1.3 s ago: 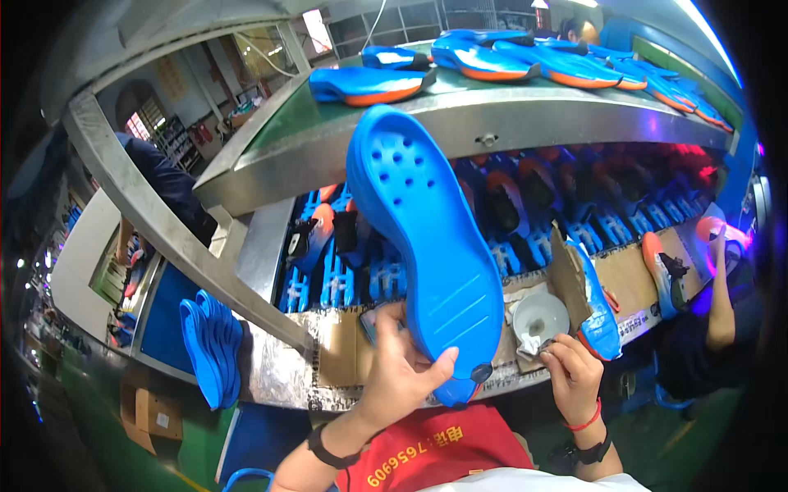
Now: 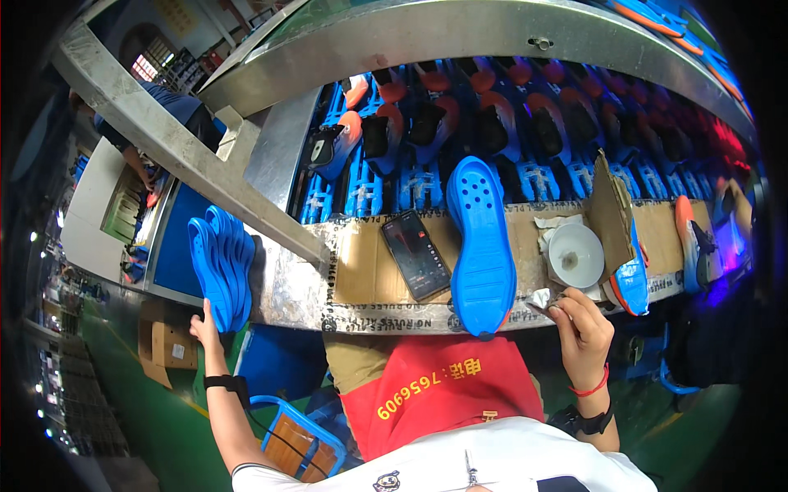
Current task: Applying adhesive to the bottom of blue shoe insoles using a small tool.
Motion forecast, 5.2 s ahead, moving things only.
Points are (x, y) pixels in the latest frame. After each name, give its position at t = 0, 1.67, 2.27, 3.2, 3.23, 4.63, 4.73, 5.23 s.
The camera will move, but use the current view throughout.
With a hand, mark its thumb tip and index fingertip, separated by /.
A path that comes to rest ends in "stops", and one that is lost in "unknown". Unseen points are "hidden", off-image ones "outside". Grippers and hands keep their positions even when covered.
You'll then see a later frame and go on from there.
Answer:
small adhesive applicator with white cloth tip: (543, 299) (532, 297) (566, 260) (568, 257) (568, 258) (522, 296) (523, 296) (534, 295)
stack of blue shoe soles: (222, 268) (296, 324) (324, 254) (341, 253) stops
blue shoe sole: hidden hidden hidden (330, 256) (345, 253) (476, 202) (476, 203) (487, 196)
left hand: (204, 301)/(193, 316) (312, 381)/(303, 355) (312, 313)/(298, 295) (360, 344)/(345, 296) (374, 340)/(359, 291) (487, 307)/(461, 270) stops
right hand: (557, 310)/(564, 303) (546, 305)/(551, 300) (574, 272)/(579, 264) (578, 258)/(582, 257) (578, 260)/(582, 259) (534, 309)/(540, 297) (537, 307)/(542, 296) (548, 307)/(554, 297)

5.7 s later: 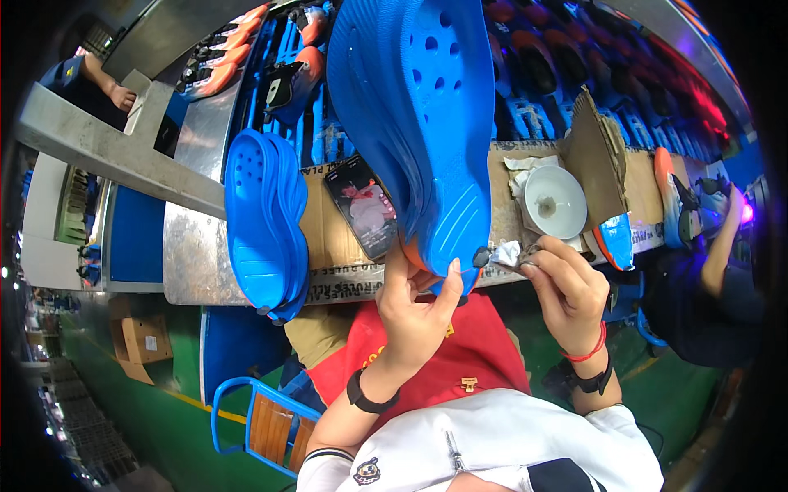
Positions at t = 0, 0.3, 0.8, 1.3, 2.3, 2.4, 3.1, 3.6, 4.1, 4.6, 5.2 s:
small adhesive applicator with white cloth tip: (511, 255) (496, 254) (558, 228) (549, 227) (539, 203) (541, 204) (540, 233) (502, 254) (499, 253) (515, 251) (546, 238)
blue shoe sole: (425, 135) (439, 128) (395, 58) hidden hidden hidden hidden hidden hidden hidden hidden
blue shoe sole: hidden hidden hidden hidden (331, 198) (344, 191) (417, 126) (419, 129) (433, 134) (473, 122) (352, 70)
left hand: (455, 265)/(415, 224) (457, 266)/(424, 232) (459, 237)/(374, 163) outside (370, 296)/(348, 247) (391, 289)/(367, 241) (466, 255)/(431, 214) (464, 260)/(434, 230) (464, 259)/(436, 234) (471, 268)/(447, 244) (423, 234)/(340, 165)
right hand: (529, 268)/(537, 258) (515, 266)/(523, 256) (574, 244)/(582, 239) (566, 242)/(573, 235) (544, 206)/(549, 204) (545, 207)/(551, 206) (561, 241)/(564, 233) (518, 267)/(524, 254) (515, 265)/(521, 253) (534, 263)/(541, 255) (562, 248)/(568, 242)

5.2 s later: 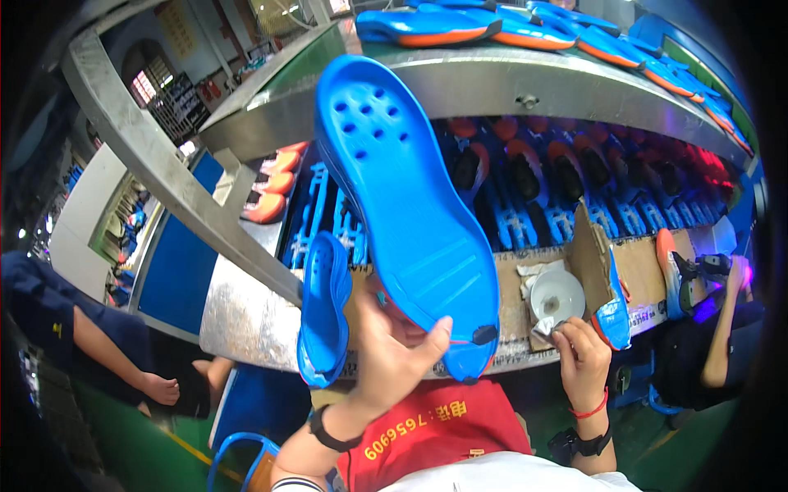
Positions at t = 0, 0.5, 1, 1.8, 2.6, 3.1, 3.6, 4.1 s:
small adhesive applicator with white cloth tip: (547, 328) (544, 322) (553, 299) (554, 307) (500, 354) (509, 348) (513, 344) (560, 328)
blue shoe sole: (409, 203) (368, 39) hidden hidden hidden hidden hidden hidden
blue shoe sole: (469, 292) (469, 292) (464, 298) (469, 265) (450, 247) (453, 250) (465, 239) (470, 210)
left hand: (447, 322)/(395, 270) (369, 77)/(362, 78) (450, 350)/(436, 321) (478, 358)/(462, 315) (473, 350)/(446, 310) (474, 351)/(449, 313) (476, 347)/(450, 309) (483, 331)/(439, 274)
right hand: (560, 336)/(564, 330) (555, 331)/(560, 324) (558, 306)/(562, 302) (564, 310)/(566, 307) (514, 364)/(518, 354) (522, 357)/(527, 348) (527, 353)/(532, 346) (571, 342)/(578, 336)

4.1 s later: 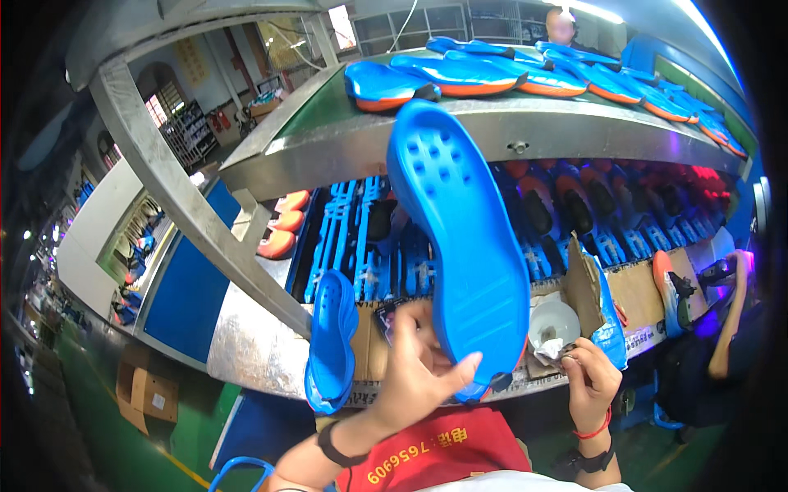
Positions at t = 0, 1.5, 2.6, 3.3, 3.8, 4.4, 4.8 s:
small adhesive applicator with white cloth tip: (554, 351) (544, 327) (534, 360) (496, 373) (503, 370) (531, 357) (539, 351)
blue shoe sole: hidden (325, 330) (444, 295) (459, 286) (472, 288) (447, 264) (358, 73)
left hand: (477, 352)/(438, 304) (302, 356)/(295, 356) (470, 376)/(450, 347) (466, 379)/(453, 360) (472, 381)/(460, 368) (465, 374)/(426, 337) (348, 92)/(367, 92)
right hand: (565, 363)/(572, 357) (549, 332)/(551, 328) (548, 368)/(552, 360) (509, 384)/(512, 374) (516, 379)/(520, 370) (545, 367)/(550, 362) (553, 360)/(557, 357)

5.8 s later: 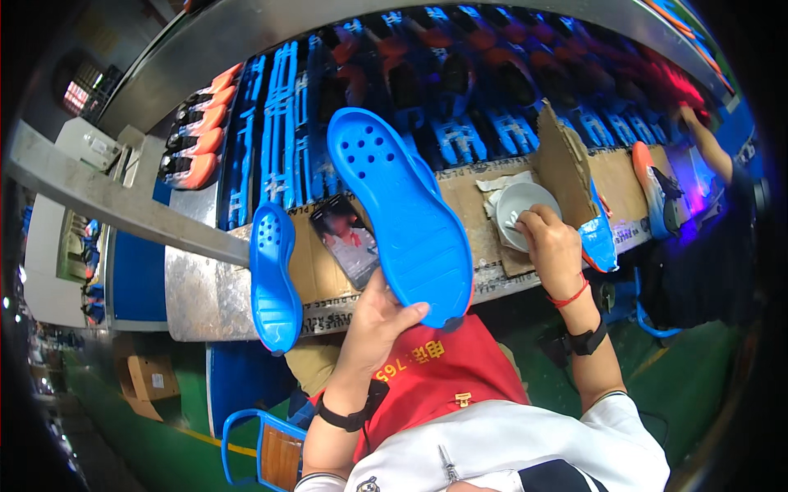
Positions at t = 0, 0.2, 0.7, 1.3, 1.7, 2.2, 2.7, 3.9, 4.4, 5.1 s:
small adhesive applicator with white cloth tip: (513, 221) (520, 226) (489, 276) (470, 285) (476, 280) (505, 256) (510, 253) (519, 221) (515, 223) (475, 277)
blue shoe sole: (404, 219) (391, 213) (378, 183) (389, 174) (398, 177) (379, 177) hidden hidden hidden hidden
blue shoe sole: (275, 278) (275, 278) (275, 278) (275, 278) (275, 278) (275, 278) (275, 278) (289, 268) (386, 201) (378, 177)
left hand: (425, 305)/(406, 256) (432, 306)/(401, 251) (436, 287)/(397, 248) (438, 292)/(395, 247) (440, 295)/(400, 250) (427, 292)/(367, 245) unknown
right hand: (522, 225)/(524, 221) (527, 229)/(531, 227) (513, 283)/(515, 274) (487, 295)/(491, 284) (494, 291)/(498, 281) (522, 267)/(528, 260) (524, 268)/(532, 261) (529, 229)/(533, 222) (524, 224)/(526, 220) (493, 288)/(497, 277)

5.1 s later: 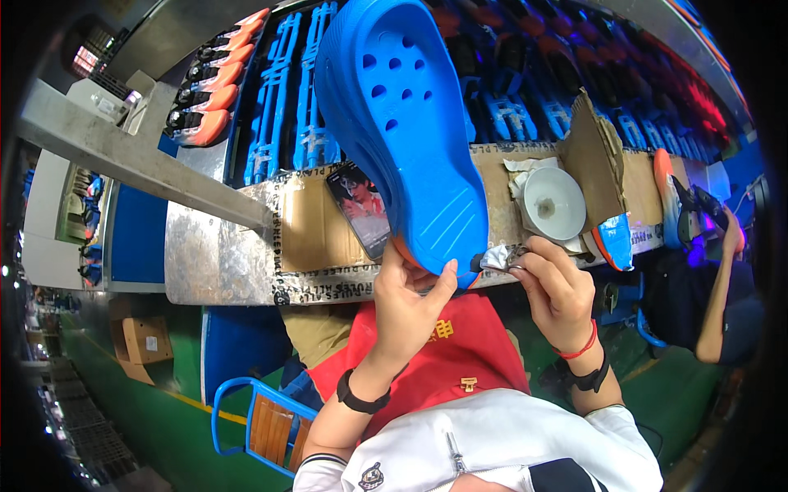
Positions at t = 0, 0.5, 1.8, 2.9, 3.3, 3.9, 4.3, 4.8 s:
small adhesive applicator with white cloth tip: (501, 257) (495, 262) (536, 239) (492, 277) (478, 285) (491, 274) (501, 270) (505, 268)
blue shoe sole: (409, 141) (417, 142) outside hidden hidden hidden hidden hidden
blue shoe sole: (452, 207) (452, 207) (452, 207) (414, 146) (426, 140) (435, 144) (441, 147) (450, 149)
left hand: (454, 262)/(427, 233) (459, 266)/(434, 246) (361, 49)/(372, 28) (449, 279)/(411, 222) (450, 278)/(413, 229) unknown
right hand: (518, 270)/(525, 260) (511, 273)/(518, 262) (548, 253)/(555, 246) (511, 289)/(517, 280) (497, 295)/(503, 286) (507, 288)/(514, 278) (516, 287)/(524, 277) (520, 284)/(527, 274)

